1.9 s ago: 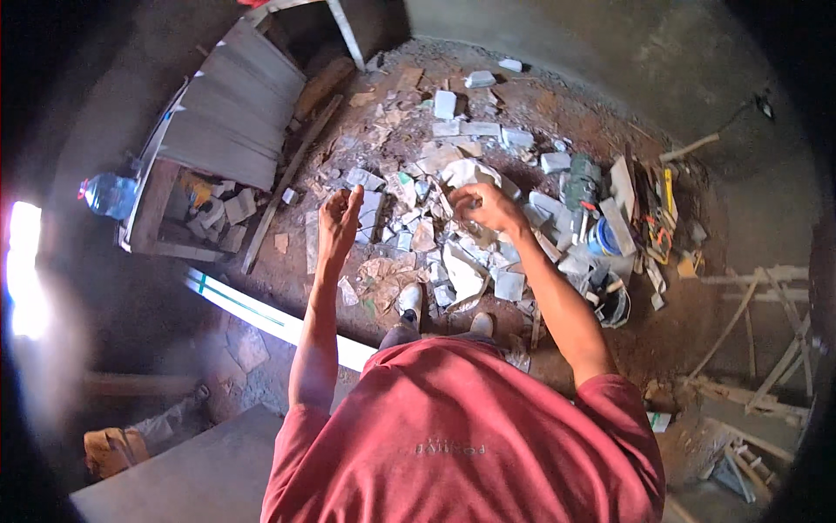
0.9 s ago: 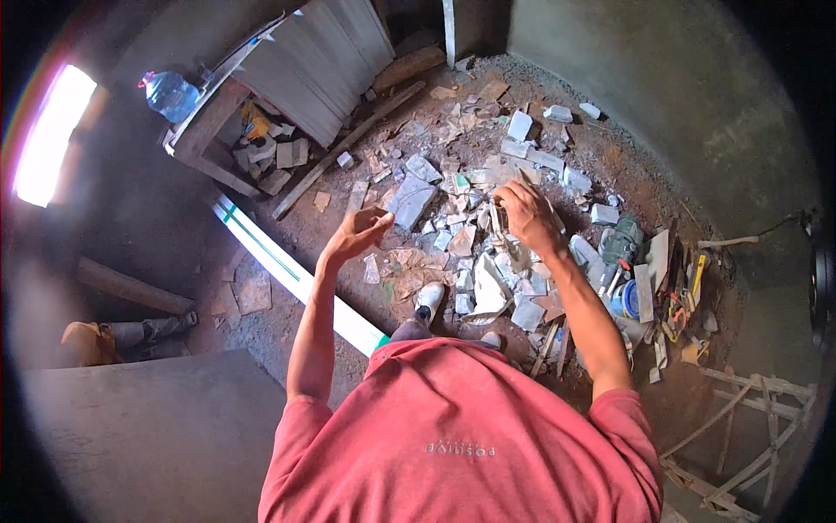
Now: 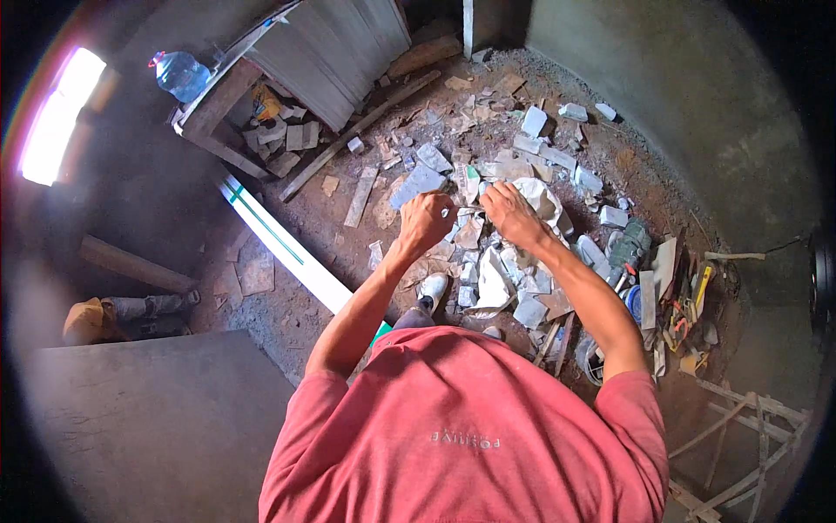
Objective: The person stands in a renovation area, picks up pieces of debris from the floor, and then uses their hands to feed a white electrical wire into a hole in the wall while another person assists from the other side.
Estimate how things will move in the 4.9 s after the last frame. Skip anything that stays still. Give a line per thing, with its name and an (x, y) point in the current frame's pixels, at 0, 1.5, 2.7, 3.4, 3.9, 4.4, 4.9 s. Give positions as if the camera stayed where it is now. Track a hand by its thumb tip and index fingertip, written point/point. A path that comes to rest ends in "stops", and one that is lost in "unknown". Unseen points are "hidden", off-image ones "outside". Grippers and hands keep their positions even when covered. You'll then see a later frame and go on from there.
thin metal wire: (466, 204) (472, 181) (469, 179) (458, 177) stops
left hand: (455, 209)/(452, 206) (449, 181)/(445, 179) (451, 189)/(448, 187) (437, 179)/(436, 178) (445, 169)/(443, 165) (429, 163)/(439, 173) (435, 175)/(437, 169)
right hand: (495, 205)/(493, 202) (502, 189)/(498, 182) (500, 178)/(489, 163) (483, 183)/(479, 163) (477, 187)/(471, 179) (487, 179)/(479, 174) (500, 189)/(490, 181)

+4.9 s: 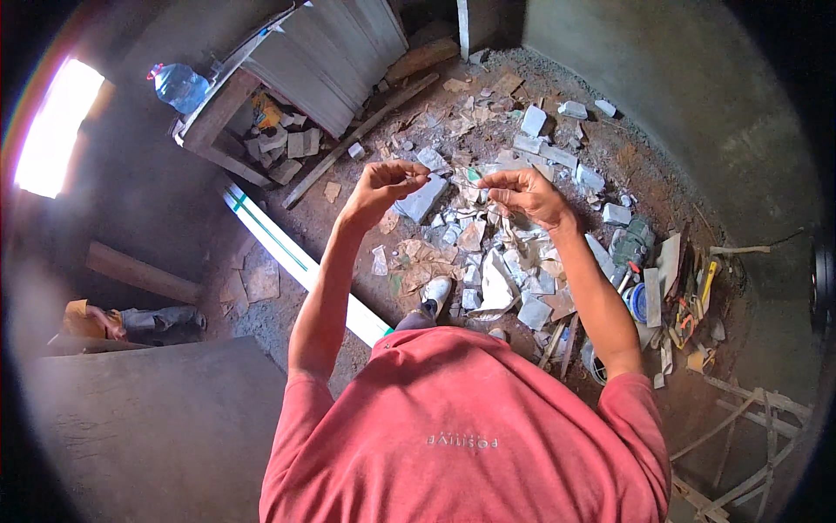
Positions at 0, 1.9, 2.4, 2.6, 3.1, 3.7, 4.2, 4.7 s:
thin metal wire: (451, 178) (460, 181) (459, 172) (448, 164) (418, 185) (418, 145) (486, 163) (485, 160)
left hand: (424, 181)/(427, 174) (426, 179)/(429, 175) (421, 169)/(421, 165) (393, 148)/(395, 141) (353, 119)/(353, 113) (362, 111)/(365, 104) (445, 160)/(440, 149) (461, 162)/(455, 173)
right hand: (491, 192)/(481, 185) (503, 186)/(495, 182) (501, 177)/(500, 170) (510, 183)/(510, 175) (525, 168)/(541, 153) (489, 152)/(487, 157) (554, 173)/(549, 174) (513, 149)/(512, 151)

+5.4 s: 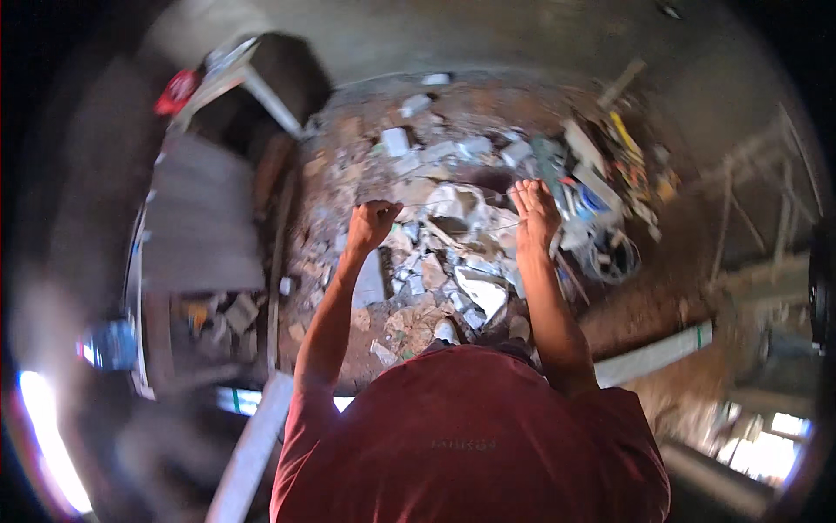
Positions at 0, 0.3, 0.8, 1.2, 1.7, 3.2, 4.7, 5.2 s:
thin metal wire: (451, 205) (572, 271) (656, 348) (691, 360) (740, 351) (771, 413) (765, 470) (772, 460)
left hand: (402, 204)/(395, 207) (516, 238)/(511, 237) (645, 289)/(636, 285) (700, 303)/(694, 296) (747, 296)/(749, 301) (788, 396)/(787, 397) (766, 467)/(765, 468) unknown
right hand: (537, 185)/(536, 179) (634, 293)/(631, 287) (688, 405)/(687, 401) (692, 432)/(691, 427) (714, 432)/(715, 426) (754, 442)/(752, 441) unknown

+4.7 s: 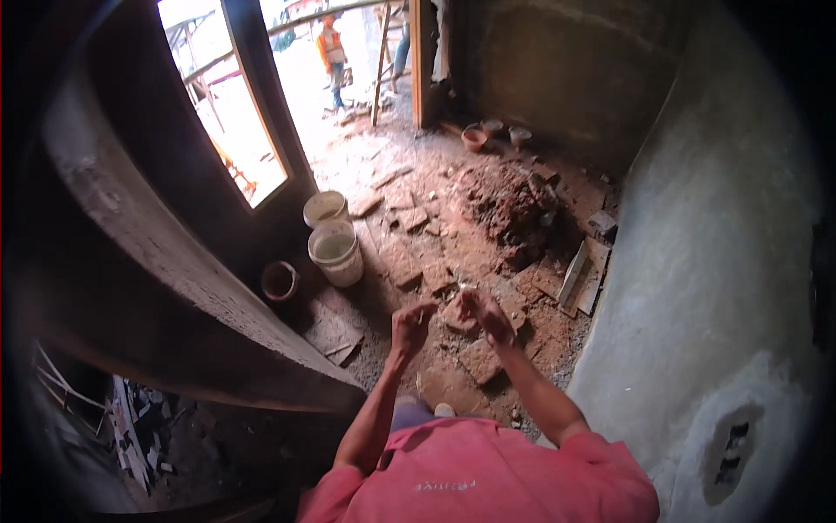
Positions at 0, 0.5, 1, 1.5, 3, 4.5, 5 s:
thin metal wire: (441, 301) (363, 216) (419, 140) (420, 108) (456, 48) (491, 27) (499, 15)
left hand: (431, 308)/(435, 304) (398, 199)/(402, 194) (410, 140)/(415, 135) (416, 106)/(414, 108) (451, 44)/(454, 47) (490, 24)/(492, 25) (497, 15)/(497, 15)
right hand: (464, 290)/(459, 300) (424, 198)/(422, 199) (429, 139)/(430, 140) (428, 108)/(429, 109) (460, 51)/(458, 53) (500, 26)/(500, 24) (510, 16)/(510, 15)

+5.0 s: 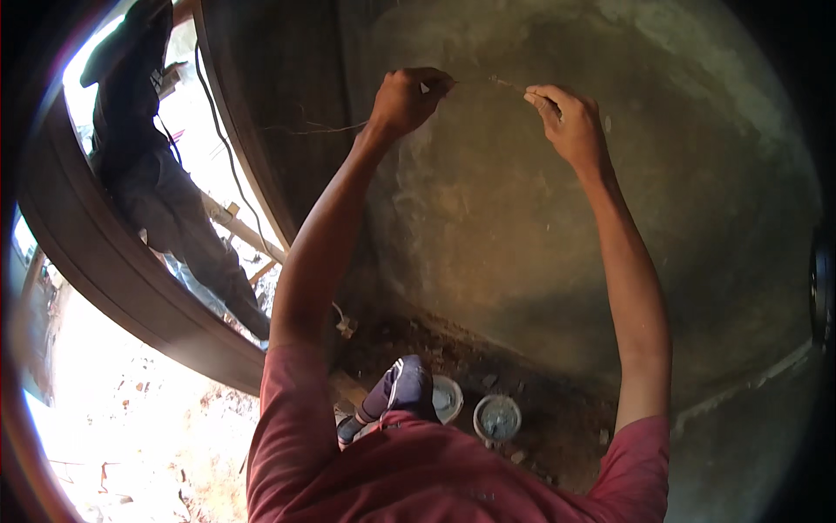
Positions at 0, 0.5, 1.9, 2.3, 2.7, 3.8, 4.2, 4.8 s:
thin metal wire: (464, 81) outside outside (418, 14) (429, 10) outside outside outside
left hand: (452, 83)/(452, 78) outside outside outside outside outside outside outside
right hand: (537, 94)/(537, 88) outside outside outside outside outside outside outside

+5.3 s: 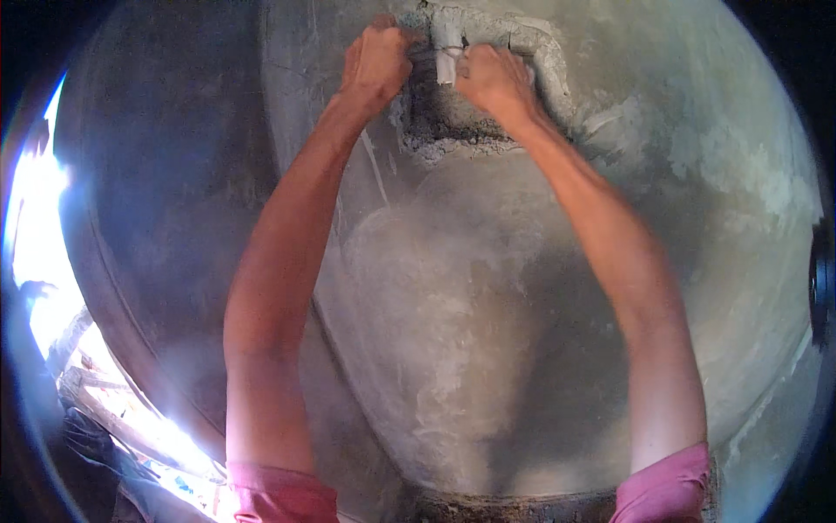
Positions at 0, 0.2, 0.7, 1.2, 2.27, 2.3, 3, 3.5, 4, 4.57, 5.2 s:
thin metal wire: (438, 51) (435, 51) (438, 49) (436, 50) (396, 50) (396, 51) (413, 54) hidden hidden hidden hidden
white electrical cable: (163, 415) (163, 415) (163, 415) (163, 415) (163, 415) (163, 415) (163, 415) (163, 415) (163, 415) (260, 502) (359, 481)
left hand: (399, 53)/(422, 32) (403, 67)/(421, 48) (436, 79)/(438, 67) (432, 64)/(433, 47) (374, 55)/(375, 45) (370, 62)/(374, 50) (411, 147)/(404, 126) (322, 325)/(280, 272) (169, 421)/(148, 423) (240, 478)/(245, 482) (329, 494)/(323, 477)
right hand: (464, 68)/(476, 67) (471, 45)/(476, 34) (438, 28)/(446, 26) (448, 31)/(445, 36) (447, 50)/(454, 22) (454, 59)/(465, 25) (411, 186)/(381, 178) (437, 290)/(423, 271) (459, 321)/(446, 296) (490, 343)/(473, 323) (452, 430)/(428, 405)

